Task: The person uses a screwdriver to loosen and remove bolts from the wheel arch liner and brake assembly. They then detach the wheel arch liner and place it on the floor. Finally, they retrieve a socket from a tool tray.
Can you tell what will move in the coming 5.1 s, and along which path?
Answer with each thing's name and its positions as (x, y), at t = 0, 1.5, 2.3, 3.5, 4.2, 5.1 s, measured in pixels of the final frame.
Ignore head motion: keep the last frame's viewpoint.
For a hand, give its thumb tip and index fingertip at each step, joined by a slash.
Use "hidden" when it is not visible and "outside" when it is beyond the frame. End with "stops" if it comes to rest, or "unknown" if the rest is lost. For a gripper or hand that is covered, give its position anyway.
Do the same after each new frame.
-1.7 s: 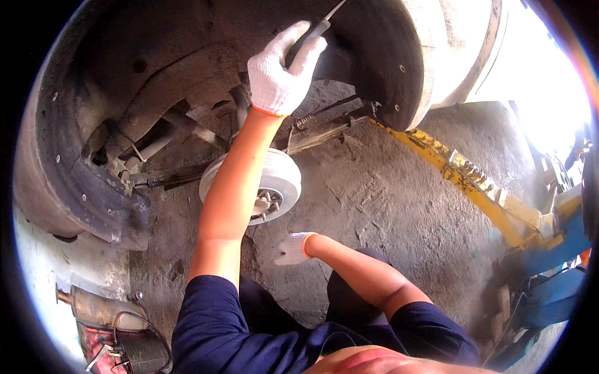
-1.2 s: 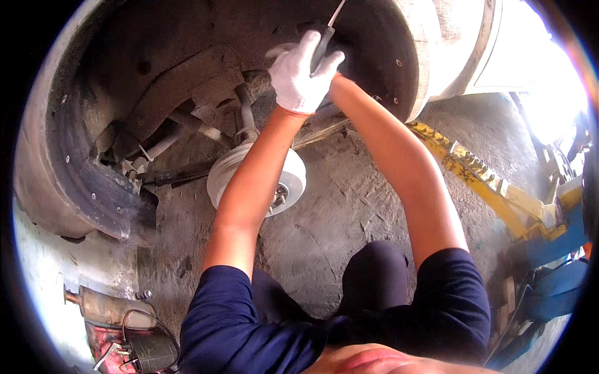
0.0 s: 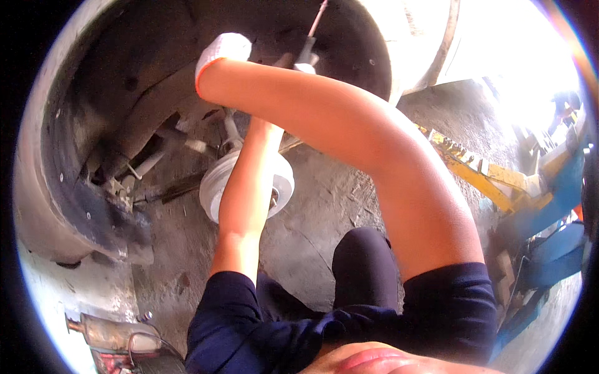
black-handled socket screwdriver with attached ratchet: (307, 50) (270, 46) (257, 55) (252, 49) (246, 47) (253, 48)
left hand: (298, 60)/(296, 57) (250, 44)/(279, 49) (254, 45)/(264, 55) (224, 41)/(267, 55) (245, 43)/(255, 58) (225, 41)/(247, 54)
right hand: (218, 82)/(221, 77) (266, 222)/(269, 220) (260, 258)/(264, 250) (264, 268)/(266, 257) (264, 267)/(265, 258) (251, 48)/(251, 47)

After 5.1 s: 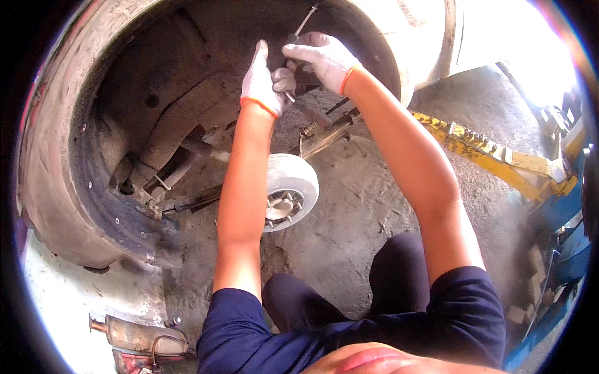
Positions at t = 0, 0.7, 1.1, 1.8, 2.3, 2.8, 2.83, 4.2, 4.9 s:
black-handled socket screwdriver with attached ratchet: (289, 49) (290, 58) (286, 60) (310, 159) (335, 228) (324, 252) (326, 251) (262, 47) (259, 45)
left hand: (260, 43)/(284, 55) (270, 44)/(283, 50) (267, 48)/(282, 51) (299, 151)/(307, 155) (329, 224)/(327, 227) (320, 248)/(318, 251) (322, 247)/(320, 250) (271, 50)/(246, 38) (267, 49)/(244, 35)
right hand: (288, 49)/(287, 48) (279, 46)/(301, 46) (277, 39)/(295, 52) (360, 111)/(357, 113) (425, 127)/(427, 126) (417, 108)/(421, 107) (420, 107)/(425, 105) (282, 86)/(281, 79) (277, 79)/(276, 71)

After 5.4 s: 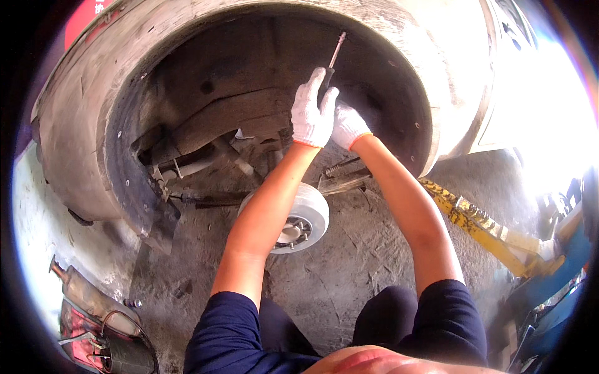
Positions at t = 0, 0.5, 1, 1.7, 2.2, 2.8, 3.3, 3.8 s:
black-handled socket screwdriver with attached ratchet: (325, 82) (325, 83) (320, 78) (318, 79) (313, 83) (321, 82) (335, 86) (323, 92)
left hand: (335, 92)/(322, 71) (333, 91)/(322, 68) (326, 87)/(316, 61) (303, 69)/(317, 88) (311, 69)/(331, 80) (313, 68)/(333, 83) (308, 94)/(329, 93) (324, 93)/(330, 111)
right hand: (325, 118)/(324, 109) (324, 118)/(322, 113) (306, 113)/(304, 106) (332, 134)/(336, 131) (341, 136)/(347, 136) (317, 134)/(335, 124) (272, 114)/(271, 104) (326, 77)/(320, 76)

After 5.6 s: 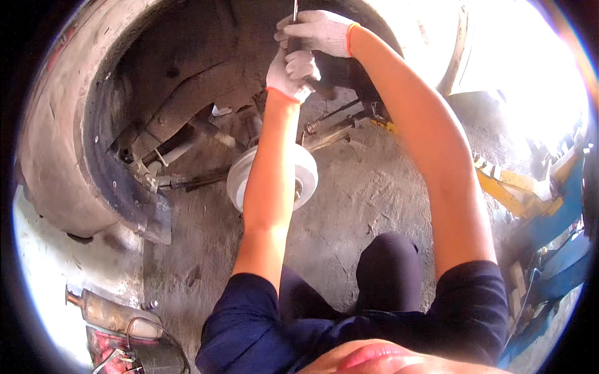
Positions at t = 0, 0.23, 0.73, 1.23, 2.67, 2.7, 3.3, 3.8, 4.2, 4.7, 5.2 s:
black-handled socket screwdriver with attached ratchet: (294, 45) (286, 50) (285, 50) (290, 49) (267, 47) (267, 47) (258, 52) (262, 46) (277, 52) (277, 47) (282, 49)
left hand: (275, 43)/(289, 53) (256, 46)/(275, 50) (258, 44)/(290, 51) (270, 41)/(292, 52) (252, 44)/(270, 55) (253, 43)/(269, 53) (270, 51)/(254, 49) (257, 52)/(252, 61) (270, 54)/(276, 62) (259, 56)/(276, 67) (268, 50)/(289, 58)
right hand: (279, 35)/(275, 34) (270, 39)/(286, 36) (278, 35)/(285, 38) (328, 106)/(332, 98) (303, 262)/(306, 253) (304, 262)/(307, 252) (324, 97)/(320, 94) (253, 10)/(263, 25) (263, 13)/(275, 27) (264, 35)/(257, 39) (270, 46)/(280, 33)

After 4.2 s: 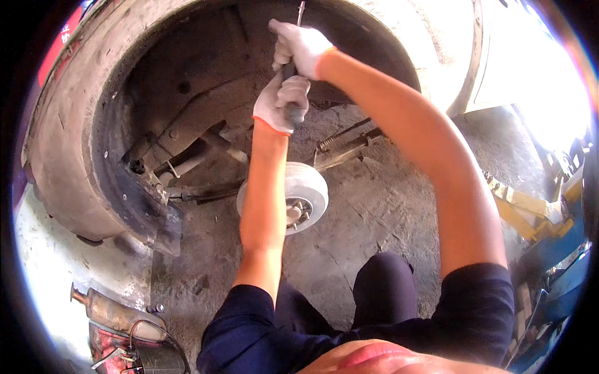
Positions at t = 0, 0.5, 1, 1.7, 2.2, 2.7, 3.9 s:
black-handled socket screwdriver with attached ratchet: (290, 67) (290, 61) (295, 64) (293, 74) (323, 158) (343, 242) (334, 253)
left hand: (283, 68)/(289, 78) (271, 71)/(289, 83) (280, 65)/(302, 75) (274, 70)/(299, 76) (310, 161)/(319, 174) (336, 239)/(333, 243) (328, 253)/(328, 257)
right hand: (274, 25)/(287, 40) (276, 48)/(269, 52) (283, 61)/(294, 45) (279, 59)/(308, 48) (354, 113)/(352, 116) (452, 155)/(455, 155) (423, 191)/(420, 184)

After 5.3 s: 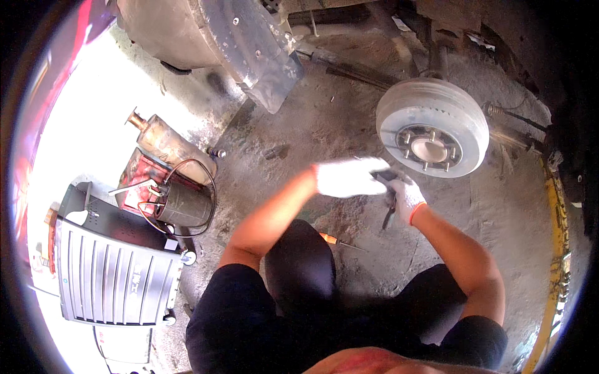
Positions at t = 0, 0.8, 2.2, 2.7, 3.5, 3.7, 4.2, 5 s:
black-handled socket screwdriver with attached ratchet: (386, 180) (370, 184) (360, 86) (313, 23) (306, 29) (310, 31) (311, 29) (308, 34)
left hand: (376, 182)/(381, 161) (254, 71)/(241, 68) (251, 66)/(261, 57) (234, 80)/(246, 69) (325, 165)/(322, 160) (348, 186)/(342, 182) (339, 176)/(333, 174) (277, 81)/(284, 80)
right hand: (388, 184)/(385, 171) (374, 179)/(369, 175) (370, 96)/(371, 87) (314, 13)/(321, 19) (305, 28)/(310, 32) (312, 16)/(312, 26) (313, 36)/(313, 24) (311, 9)/(322, 20)

